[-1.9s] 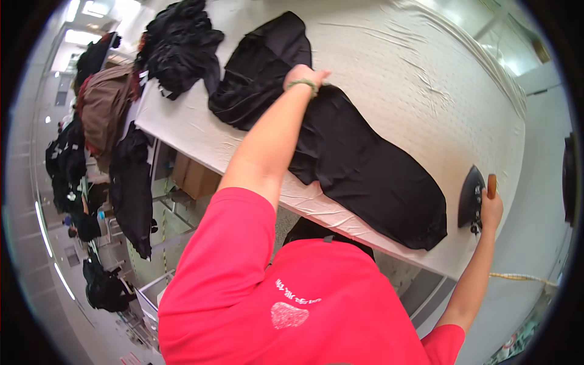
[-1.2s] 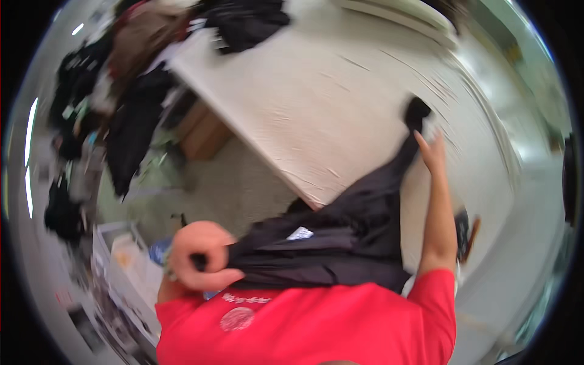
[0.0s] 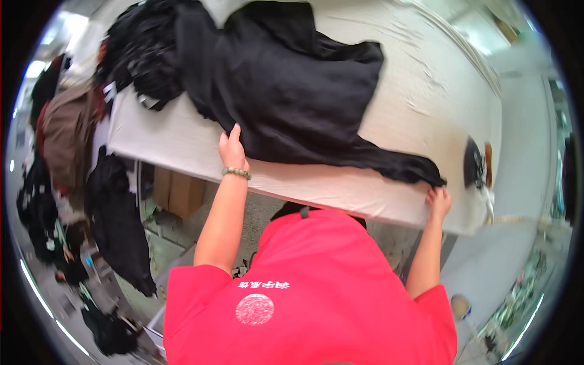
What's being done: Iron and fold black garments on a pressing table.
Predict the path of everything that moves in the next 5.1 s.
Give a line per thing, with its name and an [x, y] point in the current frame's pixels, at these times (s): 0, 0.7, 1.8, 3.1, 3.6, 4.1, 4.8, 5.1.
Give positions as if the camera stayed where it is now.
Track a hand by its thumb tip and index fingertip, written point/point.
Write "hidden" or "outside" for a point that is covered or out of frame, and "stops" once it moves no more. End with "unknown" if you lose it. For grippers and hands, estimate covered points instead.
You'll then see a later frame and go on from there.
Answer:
black long-sleeved blouse: [287, 96] [330, 105] [328, 112] [348, 117] [339, 130] [368, 141] [353, 132] [347, 130]
left hand: [235, 121]/[237, 120] [214, 105]/[222, 87] [235, 104]/[244, 97] [231, 112]/[231, 119] [235, 153]/[230, 150] [366, 125]/[372, 122] [357, 121]/[354, 116] [355, 121]/[352, 118]
right hand: [437, 186]/[438, 186] [444, 206]/[447, 202] [456, 205]/[456, 206] [461, 181]/[460, 170] [449, 194]/[446, 185] [446, 186]/[449, 184] [448, 184]/[450, 184] [449, 181]/[451, 181]

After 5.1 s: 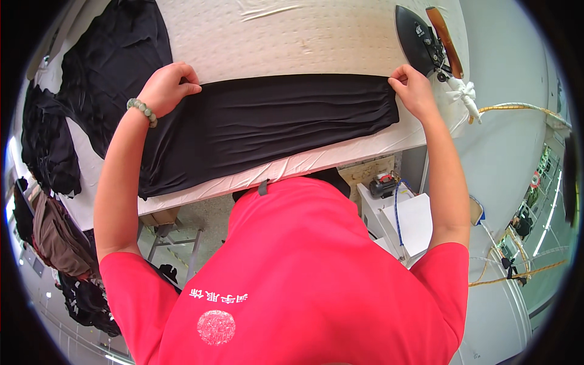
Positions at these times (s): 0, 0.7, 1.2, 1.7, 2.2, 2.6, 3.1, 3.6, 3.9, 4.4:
black long-sleeved blouse: [187, 109] [178, 113] [180, 116] [173, 122] [219, 112] [200, 113] [218, 123] [223, 128] [239, 128] [203, 124]
steam iron with wooden handle: [427, 42] [427, 42] [427, 42] [427, 42] [427, 42] [427, 42] [396, 37] [362, 55] [366, 59] [264, 67]
left hand: [195, 88]/[192, 87] [277, 174]/[279, 161] [239, 131]/[244, 125] [197, 85]/[197, 84] [211, 88]/[215, 79] [373, 107]/[380, 88] [388, 103]/[391, 83] [396, 104]/[396, 86] [211, 78]/[208, 69] [186, 76]/[189, 67]
right hand: [392, 80]/[396, 79] [390, 75]/[394, 75] [391, 76]/[394, 77] [389, 76]/[392, 77] [391, 73]/[396, 76] [385, 78]/[390, 78] [402, 28]/[408, 11] [378, 51]/[357, 30] [384, 59]/[367, 39] [272, 58]/[272, 42]

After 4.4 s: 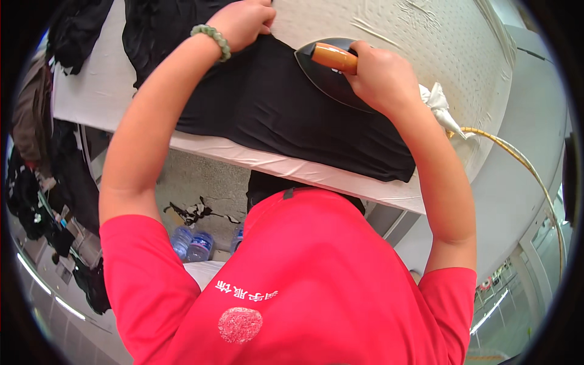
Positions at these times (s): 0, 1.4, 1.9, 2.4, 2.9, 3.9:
black long-sleeved blouse: [242, 82] [494, 2] [252, 57] [249, 60] [245, 68] [218, 60]
steam iron with wooden handle: [336, 70] [420, 65] [420, 65] [420, 65] [415, 68] [227, 112]
right hand: [352, 68]/[358, 56] [546, 114]/[534, 106] [430, 155]/[433, 156] [433, 162]/[443, 161] [420, 66]/[434, 65] [238, 137]/[239, 117]

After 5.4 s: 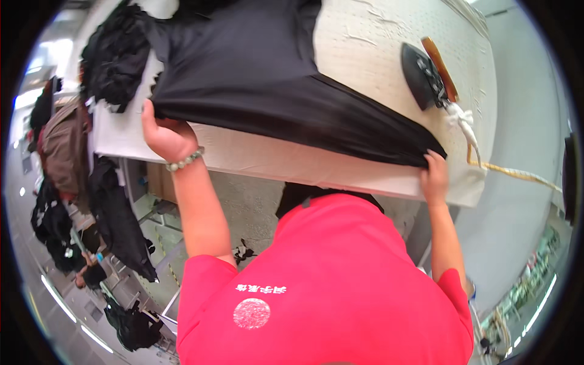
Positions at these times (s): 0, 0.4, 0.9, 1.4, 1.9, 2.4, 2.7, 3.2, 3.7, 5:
black long-sleeved blouse: [260, 78] [155, 172] [280, 93] [282, 90] [262, 85] [284, 93] [280, 89] [281, 85] [269, 95] [166, 144]
steam iron with wooden handle: [426, 76] [426, 76] [426, 76] [422, 74] [311, 83] [412, 58] [414, 56] [414, 56] [425, 69] hidden
left hand: [145, 104]/[156, 93] [53, 248]/[56, 231] [292, 14]/[286, 14] [299, 25]/[284, 27] [297, 17]/[289, 21] [285, 36]/[285, 17] [285, 34]/[287, 18] [286, 31]/[284, 13] [188, 69]/[180, 61] [41, 222]/[39, 219]
right hand: [428, 169]/[428, 153] [423, 155]/[421, 146] [445, 154]/[456, 143] [425, 73]/[435, 78] [323, 102]/[327, 87] [422, 51]/[434, 46] [327, 130]/[322, 121] [331, 125]/[330, 115] [432, 69]/[448, 53] unknown

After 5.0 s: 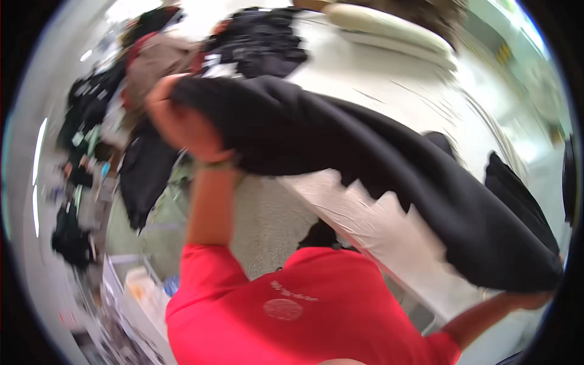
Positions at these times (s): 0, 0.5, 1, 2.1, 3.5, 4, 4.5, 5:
black long-sleeved blouse: [365, 151] [387, 147] [386, 137] [389, 137] [392, 153] [441, 117] [438, 109] [455, 154]
left hand: [189, 79]/[184, 74] [349, 54]/[340, 40] [270, 88]/[266, 85] [290, 123]/[284, 128] [290, 118]/[291, 117] [251, 30]/[264, 22] [226, 22]/[239, 14] [211, 39]/[222, 29]

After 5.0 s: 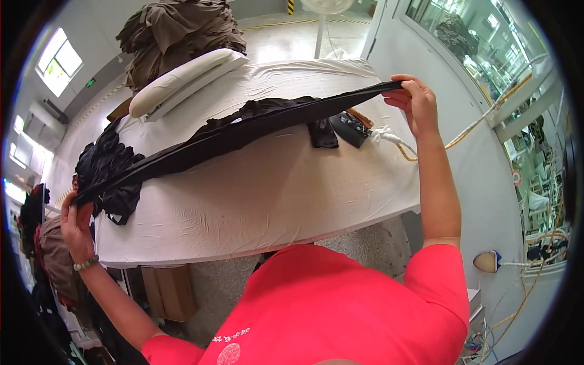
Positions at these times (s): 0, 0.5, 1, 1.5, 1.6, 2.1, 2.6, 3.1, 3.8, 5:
black long-sleeved blouse: [251, 126] [249, 140] [225, 127] [227, 182] [240, 186] [233, 90] [242, 138] [252, 164] [253, 159] [250, 148]
left hand: [73, 205]/[73, 192] [75, 206]/[75, 192] [71, 199]/[68, 190] [56, 202]/[57, 189] [99, 152]/[105, 143] [115, 136]/[123, 134] [145, 198]/[146, 196] [162, 239]/[162, 238] [198, 142]/[191, 134] [218, 97]/[214, 91]
right hand: [406, 83]/[393, 77] [413, 98]/[403, 89] [439, 79]/[433, 70] [475, 122]/[465, 114] [411, 97]/[404, 98] [372, 65]/[368, 67] [366, 132]/[365, 132] [367, 181]/[367, 181] [303, 139]/[307, 133] [257, 86]/[258, 78]

